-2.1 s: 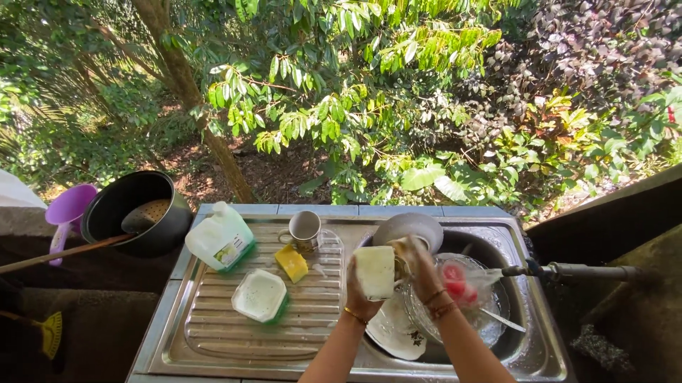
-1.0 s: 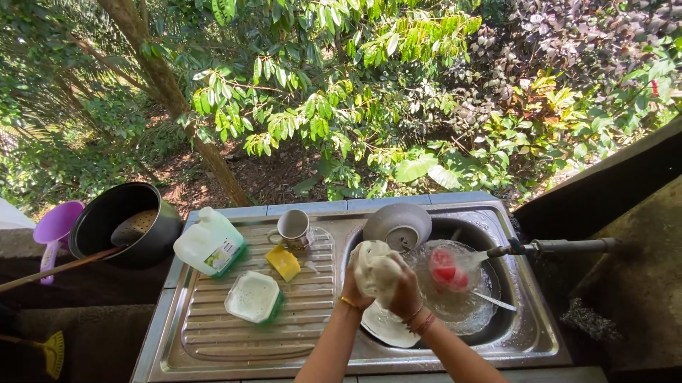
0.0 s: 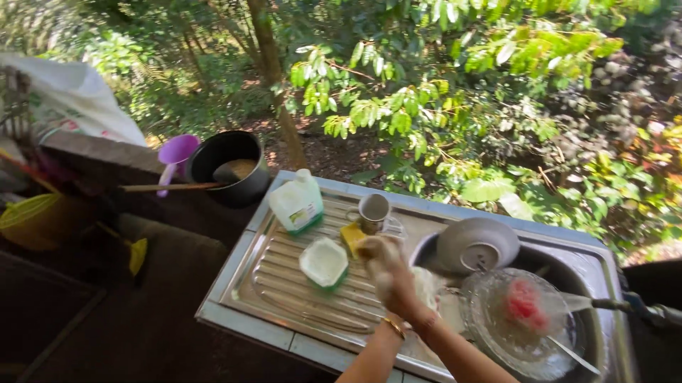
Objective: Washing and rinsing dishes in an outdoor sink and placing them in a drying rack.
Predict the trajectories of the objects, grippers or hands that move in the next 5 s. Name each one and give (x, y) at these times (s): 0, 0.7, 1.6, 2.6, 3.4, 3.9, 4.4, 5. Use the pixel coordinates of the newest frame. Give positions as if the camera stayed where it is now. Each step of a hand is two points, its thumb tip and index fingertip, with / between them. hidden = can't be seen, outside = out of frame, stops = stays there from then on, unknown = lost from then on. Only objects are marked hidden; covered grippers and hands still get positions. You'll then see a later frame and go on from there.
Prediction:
clear drinking glass: (425, 289) (406, 314) (497, 299) (527, 307) (543, 317) (546, 303) (542, 308) (508, 287)
worn brown-yellow sponge: (372, 253) (316, 257) stops
left hand: (392, 261)/(392, 271) (397, 290)/(421, 299) (501, 268)/(500, 275) (520, 281)/(555, 301) (548, 286)/(550, 297) (544, 266)/(576, 306) (552, 280)/(545, 293) (501, 252)/(524, 274)
right hand: (367, 258)/(358, 250) (552, 282)/(546, 279) (558, 299)/(544, 290) (572, 315)/(571, 317) (592, 332)/(589, 324) (574, 314)/(571, 315) (570, 322)/(561, 312) (537, 275)/(534, 286)

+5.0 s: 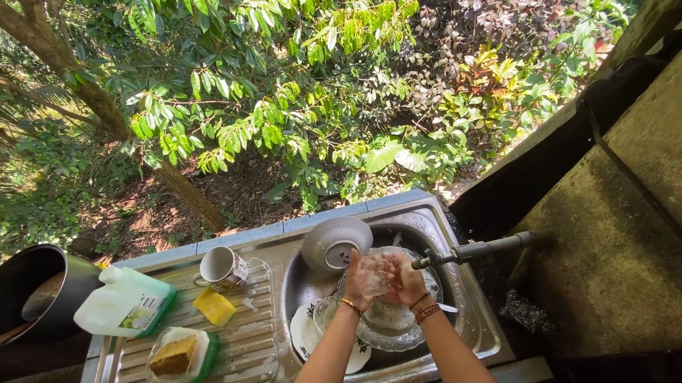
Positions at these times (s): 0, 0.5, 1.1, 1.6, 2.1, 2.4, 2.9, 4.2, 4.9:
clear drinking glass: (374, 274) (363, 265) (396, 278) (402, 272) (400, 281) (394, 282) (404, 265) (395, 276) (405, 264)
left hand: (353, 248)/(385, 253) (336, 249)/(363, 252) (376, 253)/(412, 261) (392, 257)/(408, 256) (387, 261)/(406, 266) (391, 270)/(388, 254) (375, 281)/(376, 261) (289, 354)/(305, 338) (290, 360)/(306, 345)
right hand: (391, 251)/(392, 263) (396, 257)/(380, 253) (436, 274)/(427, 267) (440, 283)/(430, 274) (426, 283)/(417, 273) (389, 285)/(393, 265) (385, 276)/(414, 249) (380, 282)/(405, 258) (418, 261)/(404, 252)

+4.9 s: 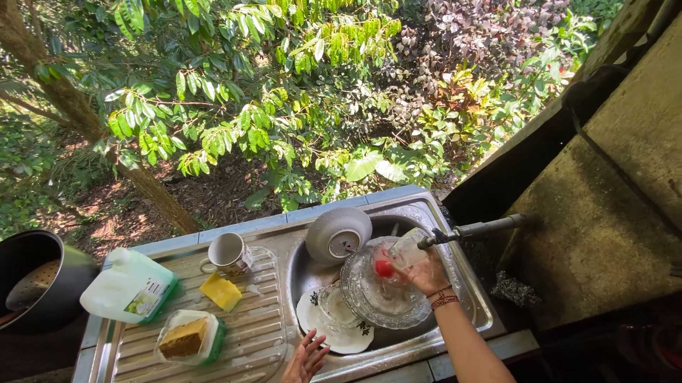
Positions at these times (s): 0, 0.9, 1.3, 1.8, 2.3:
right hand: (423, 244)/(406, 239) (402, 260)/(421, 235) (399, 269)/(424, 245) (392, 260)/(414, 234) (387, 259)/(410, 236)

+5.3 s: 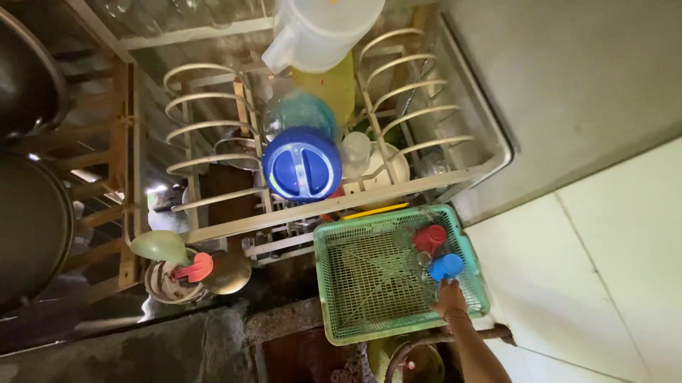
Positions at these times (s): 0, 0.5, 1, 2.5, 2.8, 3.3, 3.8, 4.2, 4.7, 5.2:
right hand: (429, 305)/(444, 276) (439, 299)/(456, 273) (275, 306)/(274, 294) outside outside outside outside outside outside outside

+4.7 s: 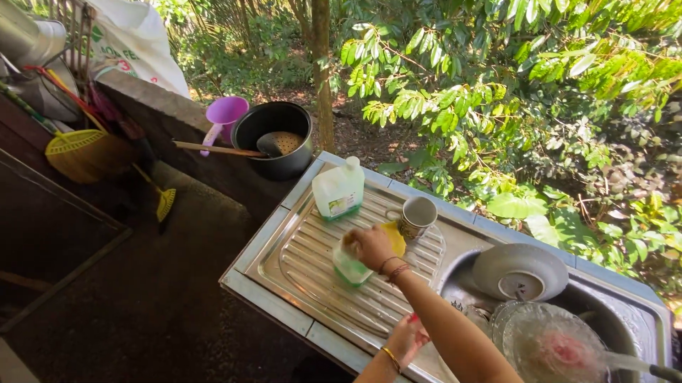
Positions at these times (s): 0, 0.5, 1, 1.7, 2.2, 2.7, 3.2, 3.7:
worn brown-yellow sponge: (353, 247) (433, 293) (462, 298) (504, 302) (493, 300) (515, 326) outside outside
small red plastic cup: (417, 322) (420, 295) (443, 289) (470, 311) (471, 306) (472, 301) (557, 341) (580, 357)
left hand: (430, 318)/(426, 314) (420, 283)/(430, 282) (452, 288)/(458, 293) (501, 343)/(489, 309) (503, 326)/(492, 300) (484, 294)/(490, 299) (575, 329)/(588, 352) (611, 342)/(616, 360)
right hand: (353, 242)/(346, 242) (433, 297)/(429, 293) (462, 309)/(456, 314) (491, 300)/(484, 298) (489, 308)/(484, 291) (510, 335)/(503, 319) outside outside

